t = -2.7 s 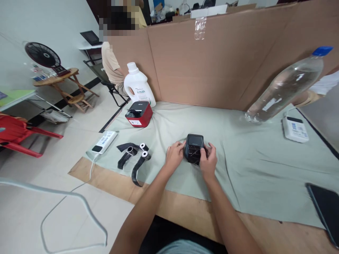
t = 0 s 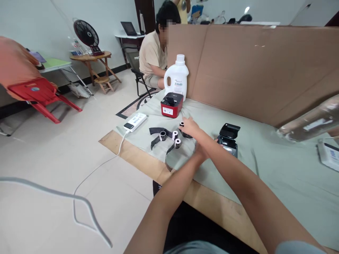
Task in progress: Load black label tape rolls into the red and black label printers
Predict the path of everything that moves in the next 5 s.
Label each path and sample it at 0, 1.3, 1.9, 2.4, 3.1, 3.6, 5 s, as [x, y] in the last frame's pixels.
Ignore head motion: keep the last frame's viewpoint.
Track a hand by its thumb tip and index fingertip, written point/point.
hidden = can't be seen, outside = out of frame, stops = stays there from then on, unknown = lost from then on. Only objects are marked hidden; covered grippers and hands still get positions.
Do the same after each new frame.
black label printer: [228, 143] [234, 145] [230, 147] [227, 148] [226, 150] [224, 150] [311, 170]
black label tape roll: [177, 143] [220, 145] [231, 140] [225, 142] hidden hidden hidden
right hand: [180, 126]/[182, 121] [227, 149]/[223, 140] [236, 142]/[232, 137] [229, 142]/[227, 138] [234, 144]/[231, 143] [222, 143]/[227, 139] [205, 126]/[203, 121]

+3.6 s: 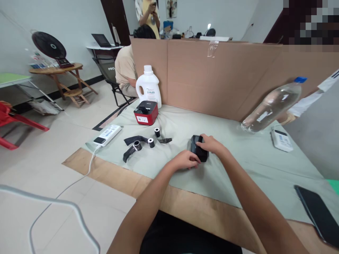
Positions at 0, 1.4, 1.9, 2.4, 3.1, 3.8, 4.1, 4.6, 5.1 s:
black label printer: [199, 148] [267, 153] stops
red label printer with black lid: [146, 113] [146, 113] [146, 111] [179, 111] [201, 139] stops
left hand: [196, 163]/[201, 164] [132, 116]/[133, 114] [138, 109]/[139, 110] [170, 115]/[167, 110] [193, 143]/[191, 135] [193, 145]/[190, 136] [193, 145]/[192, 137] [190, 142]/[193, 140] [191, 143]/[193, 143]
right hand: [194, 142]/[199, 138] [177, 129]/[175, 124] unknown

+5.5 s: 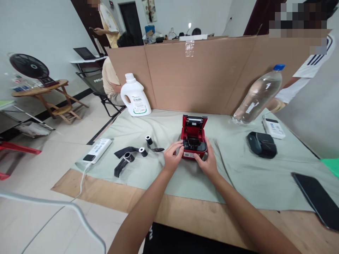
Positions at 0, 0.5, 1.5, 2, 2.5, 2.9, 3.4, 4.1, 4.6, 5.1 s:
red label printer with black lid: [193, 142] [194, 142] [194, 133] [196, 134] [194, 138] [194, 138] [194, 138] [194, 139] stops
black label tape roll: [142, 152] [142, 152] [142, 152] [141, 153] [166, 141] [183, 143] [183, 143] [191, 138] [193, 141] hidden
left hand: [182, 147]/[184, 146] [182, 147]/[185, 146] [184, 148]/[185, 149] [187, 145]/[187, 146] [168, 142]/[175, 140] [178, 143]/[179, 140] [181, 146]/[179, 140] [192, 161]/[192, 149] [188, 156]/[193, 150] [189, 159]/[195, 154]
right hand: [195, 153]/[206, 138] [197, 138]/[192, 137] [156, 128]/[156, 125] [135, 149]/[141, 146] [169, 142]/[161, 137] [190, 144]/[180, 140] [187, 144]/[181, 140] [194, 136]/[191, 132] [203, 120]/[203, 122] unknown

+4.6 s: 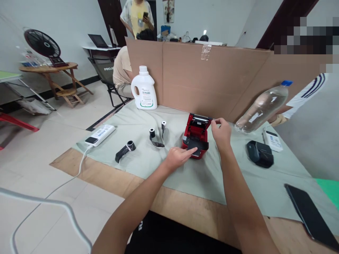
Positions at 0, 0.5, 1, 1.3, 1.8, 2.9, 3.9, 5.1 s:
black label tape roll: [164, 125] [164, 125] [164, 125] [164, 125] [164, 125] [149, 131] [146, 146] [144, 146]
left hand: [189, 152]/[195, 148] [190, 155]/[196, 151] [185, 145]/[186, 135] [185, 144]/[186, 135] [185, 143]/[186, 136] [151, 130]/[151, 129] [152, 141]/[151, 140] unknown

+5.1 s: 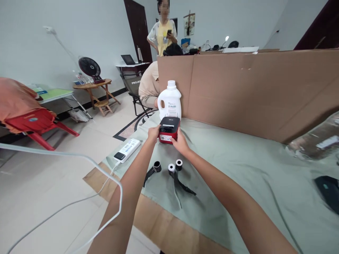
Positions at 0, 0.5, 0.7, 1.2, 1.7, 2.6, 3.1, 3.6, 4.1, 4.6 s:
black label printer: [329, 193] [329, 193] [329, 193] [327, 192] [230, 165] [230, 171] stops

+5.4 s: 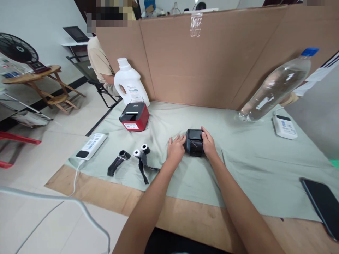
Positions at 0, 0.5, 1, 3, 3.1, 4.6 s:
black label tape roll: [146, 149] [146, 149] [146, 149] hidden hidden [188, 139]
left hand: [181, 145]/[188, 136] [186, 141]/[186, 136] [190, 142]/[187, 136] [190, 142]/[189, 136] [190, 142]/[189, 136] [187, 145]/[187, 137]
right hand: [202, 132]/[200, 127] [202, 138]/[199, 130] [202, 121]/[201, 124] [119, 167]/[123, 163] [119, 167]/[123, 163] [192, 138]/[193, 132]

